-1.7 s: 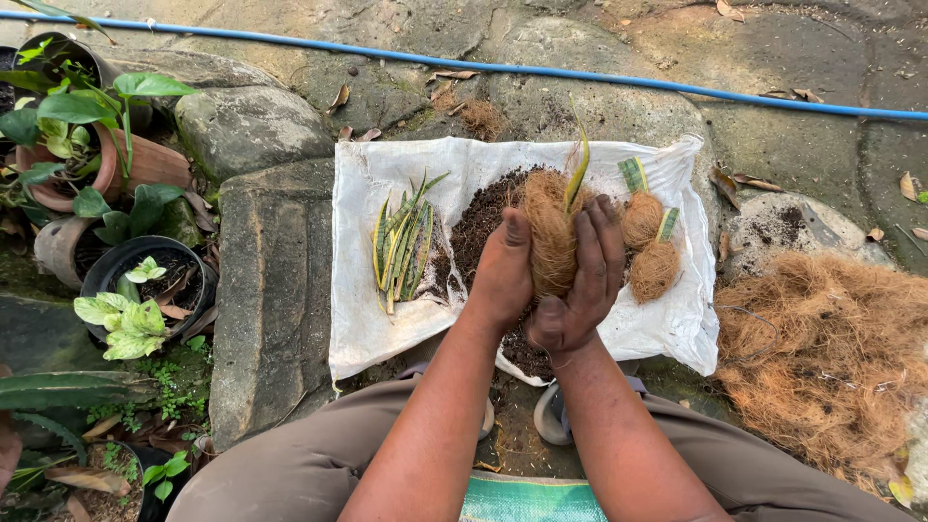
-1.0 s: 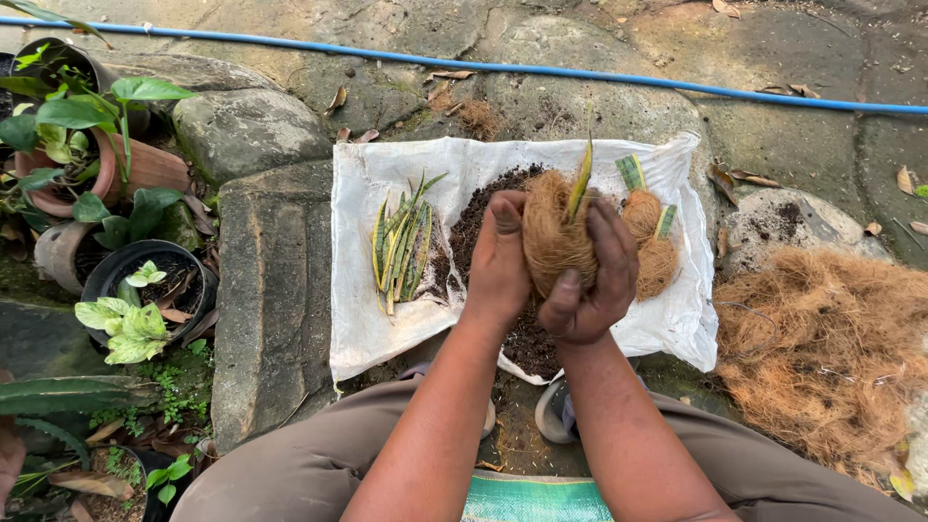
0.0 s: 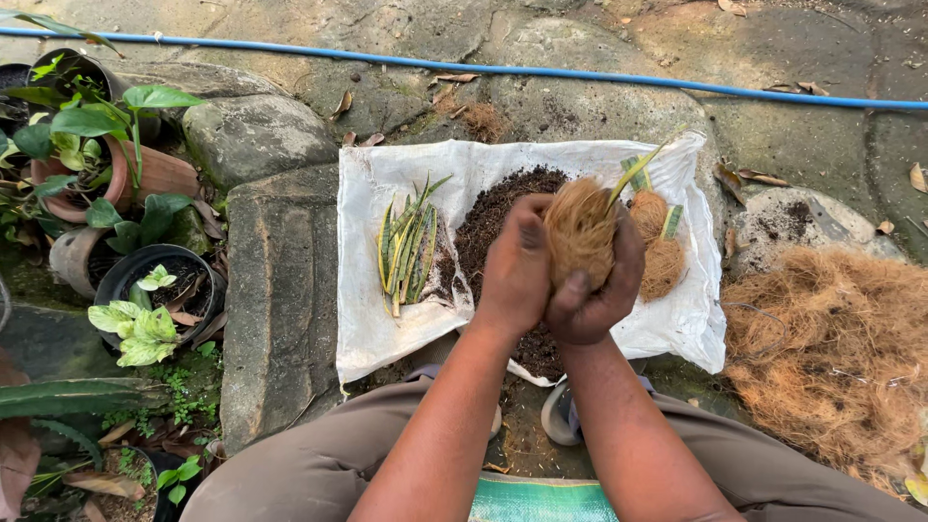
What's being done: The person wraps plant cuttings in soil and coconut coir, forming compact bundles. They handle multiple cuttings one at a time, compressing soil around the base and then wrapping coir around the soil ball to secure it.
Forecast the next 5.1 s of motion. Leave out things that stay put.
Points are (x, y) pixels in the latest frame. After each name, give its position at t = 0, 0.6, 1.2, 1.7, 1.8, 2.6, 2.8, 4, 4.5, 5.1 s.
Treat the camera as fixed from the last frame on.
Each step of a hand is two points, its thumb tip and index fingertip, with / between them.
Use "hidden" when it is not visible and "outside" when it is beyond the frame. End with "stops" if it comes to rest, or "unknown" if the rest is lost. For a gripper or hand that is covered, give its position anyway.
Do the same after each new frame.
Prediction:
coir-wrapped ball with thin leaf cutting: (580, 235) (547, 232) (539, 223) (535, 222) (533, 225) (530, 239) (532, 242) (540, 272) (541, 280) (493, 237)
left hand: (529, 224)/(557, 208) (565, 277)/(560, 205) (562, 255)/(533, 201) (565, 261)/(526, 199) (566, 270)/(531, 202) (542, 261)/(531, 209) (537, 257)/(534, 209) (542, 278)/(552, 215) (535, 247)/(557, 233) (468, 210)/(481, 198)
right hand: (583, 278)/(619, 217) (593, 252)/(582, 202) (565, 260)/(566, 239) (565, 261)/(553, 237) (581, 267)/(555, 241) (554, 260)/(557, 240) (550, 267)/(558, 247) (553, 264)/(550, 235) (566, 265)/(564, 242) (511, 272)/(525, 224)

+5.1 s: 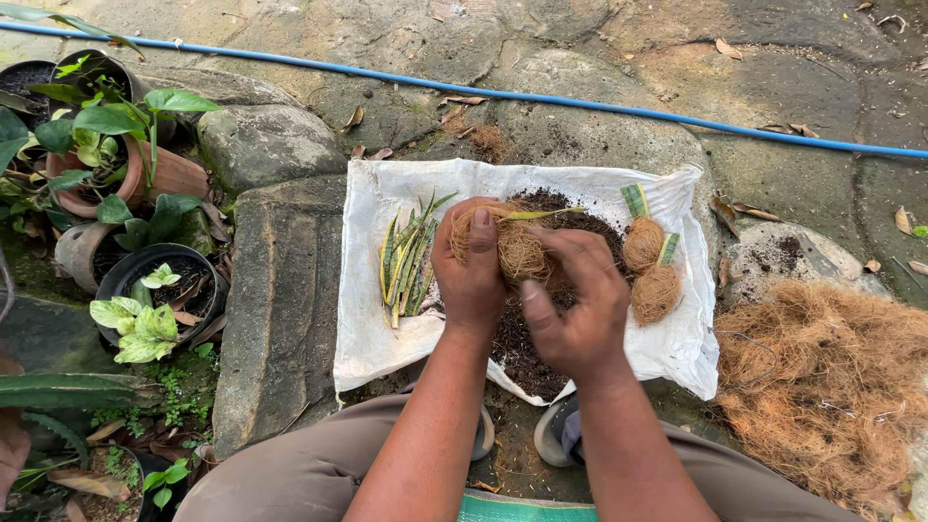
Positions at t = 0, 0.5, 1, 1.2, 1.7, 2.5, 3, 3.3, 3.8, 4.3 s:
coir-wrapped ball with thin leaf cutting: (505, 244) (518, 255) (523, 251) (525, 251) (539, 242) (555, 266) (553, 287) (549, 294) (551, 290) (584, 263)
left hand: (481, 216)/(493, 207) (490, 218)/(521, 222) (550, 279)/(538, 226) (556, 263)/(539, 222) (567, 244)/(546, 223) (521, 258)/(569, 240) (502, 243)/(565, 251) (491, 233)/(570, 256) (478, 222)/(552, 236) (539, 255)/(584, 235)
right hand: (523, 277)/(537, 231) (546, 253)/(548, 253) (556, 244)/(559, 235) (569, 236)/(566, 226) (523, 352)/(522, 289) (547, 334)/(588, 248) (578, 337)/(586, 253) (599, 312)/(572, 256) (585, 307)/(586, 253) (611, 302)/(616, 243)

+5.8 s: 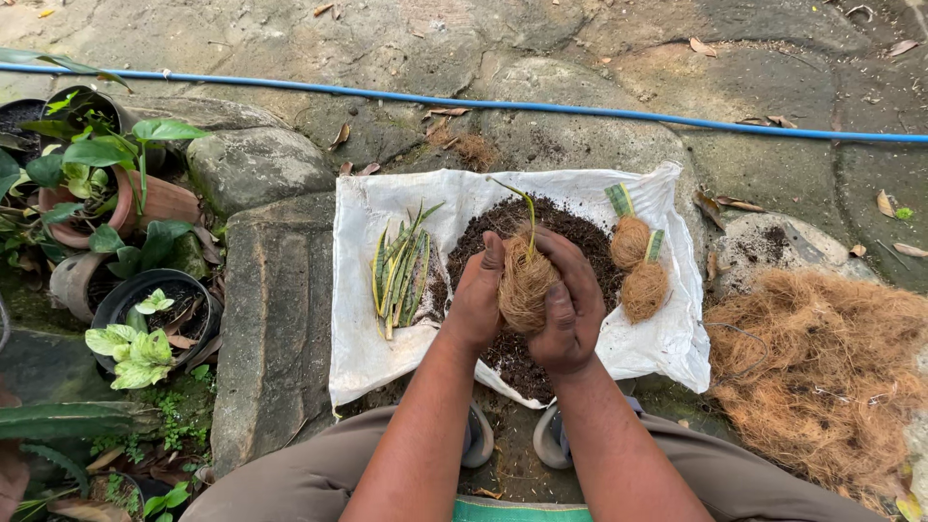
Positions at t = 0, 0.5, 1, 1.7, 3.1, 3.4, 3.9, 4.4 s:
coir-wrapped ball with thin leaf cutting: (526, 283) (551, 259) (538, 281) (529, 286) (535, 282) (538, 276) (541, 272) (547, 279)
left hand: (487, 238)/(541, 261) (521, 260)/(542, 242) (489, 240)/(545, 255) (479, 238)/(534, 264) (507, 252)/(546, 271) (501, 261)/(537, 273) (504, 263)/(532, 274) (504, 257)/(539, 256)
right hand: (560, 286)/(540, 241) (570, 266)/(566, 230) (540, 277)/(532, 245) (507, 286)/(515, 251) (507, 300)/(521, 256) (511, 290)/(520, 256) (511, 293)/(524, 251) (512, 273)/(547, 251)

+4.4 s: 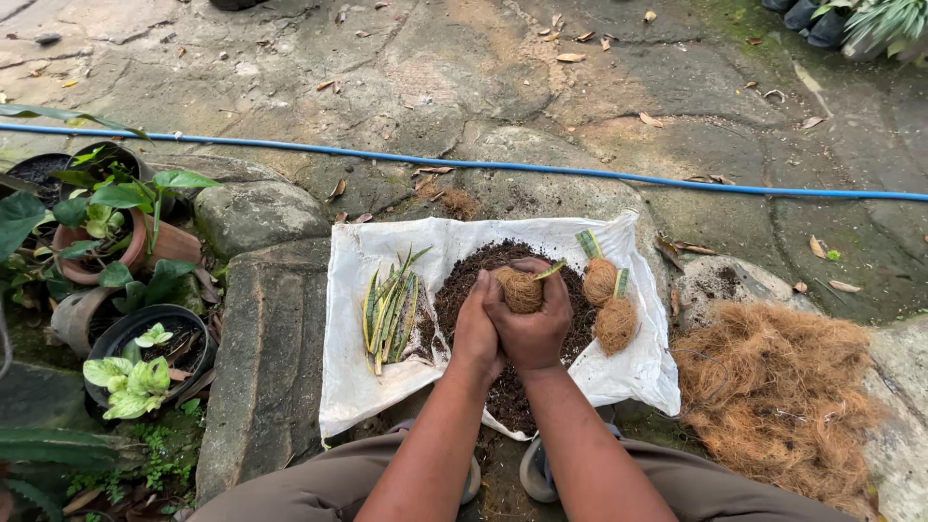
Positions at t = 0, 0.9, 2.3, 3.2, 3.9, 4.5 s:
coir-wrapped ball with thin leaf cutting: (518, 289) (499, 290) (498, 299) (517, 282) stops
left hand: (479, 272)/(511, 271) (472, 277)/(496, 279) (480, 273)/(517, 290) (467, 281)/(498, 282) (474, 277)/(503, 277) (467, 279)/(498, 287)
right hand: (486, 281)/(515, 261) (474, 304)/(481, 272) (480, 314)/(483, 280) (484, 290)/(503, 260) (486, 282)/(509, 260) (487, 289)/(502, 268)

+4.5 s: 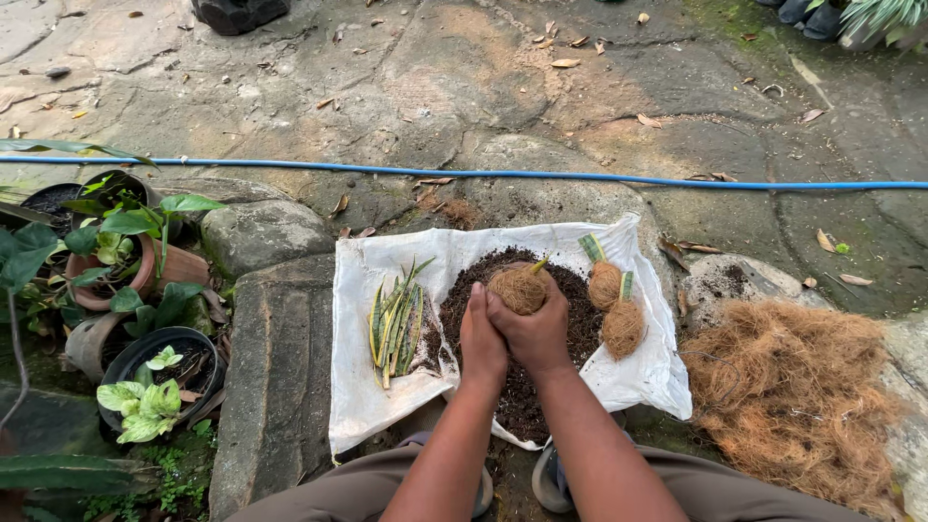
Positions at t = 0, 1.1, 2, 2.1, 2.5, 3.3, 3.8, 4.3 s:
coir-wrapped ball with thin leaf cutting: (518, 290) (510, 292) (499, 295) (498, 302) (508, 294) (506, 299) (496, 294) (503, 298)
left hand: (468, 288)/(499, 296) (473, 298)/(503, 299) (466, 286)/(500, 281) (472, 291)/(509, 296) (459, 288)/(499, 286) (461, 282)/(504, 280) (472, 277)/(494, 274) (479, 279)/(492, 275)
right hand: (487, 298)/(503, 276) (485, 314)/(495, 281) (473, 317)/(491, 281) (477, 333)/(483, 290) (467, 305)/(481, 282) (471, 308)/(494, 274) (479, 325)/(494, 263) (533, 282)/(499, 268)

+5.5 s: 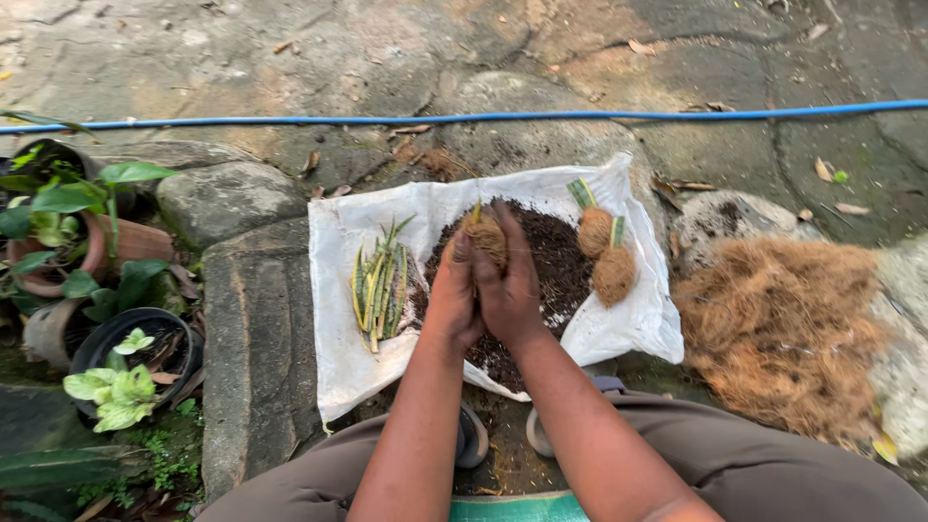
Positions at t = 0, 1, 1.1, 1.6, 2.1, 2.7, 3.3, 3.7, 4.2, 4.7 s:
coir-wrapped ball with thin leaf cutting: (484, 242) (551, 245) (569, 242) (580, 243) (573, 268) stops
clump of dark soil: hidden hidden hidden hidden hidden hidden (491, 296) (491, 272) (480, 279) (486, 279)
left hand: (455, 234)/(489, 222) (537, 277)/(526, 259) (524, 276)/(516, 265) (474, 270)/(481, 272) (454, 303)/(471, 320) (437, 310)/(461, 332) (444, 277)/(455, 281) (459, 256)/(483, 251) (452, 267)/(481, 259) (459, 269)/(483, 261)
right hand: (483, 253)/(501, 209) (550, 230)/(575, 228) (564, 226)/(593, 227) (562, 246)/(590, 234) (501, 235)/(520, 206) (468, 301)/(470, 253) (513, 257)/(528, 264) (538, 237)/(507, 228) (484, 277)/(475, 270) (486, 284)/(484, 270)

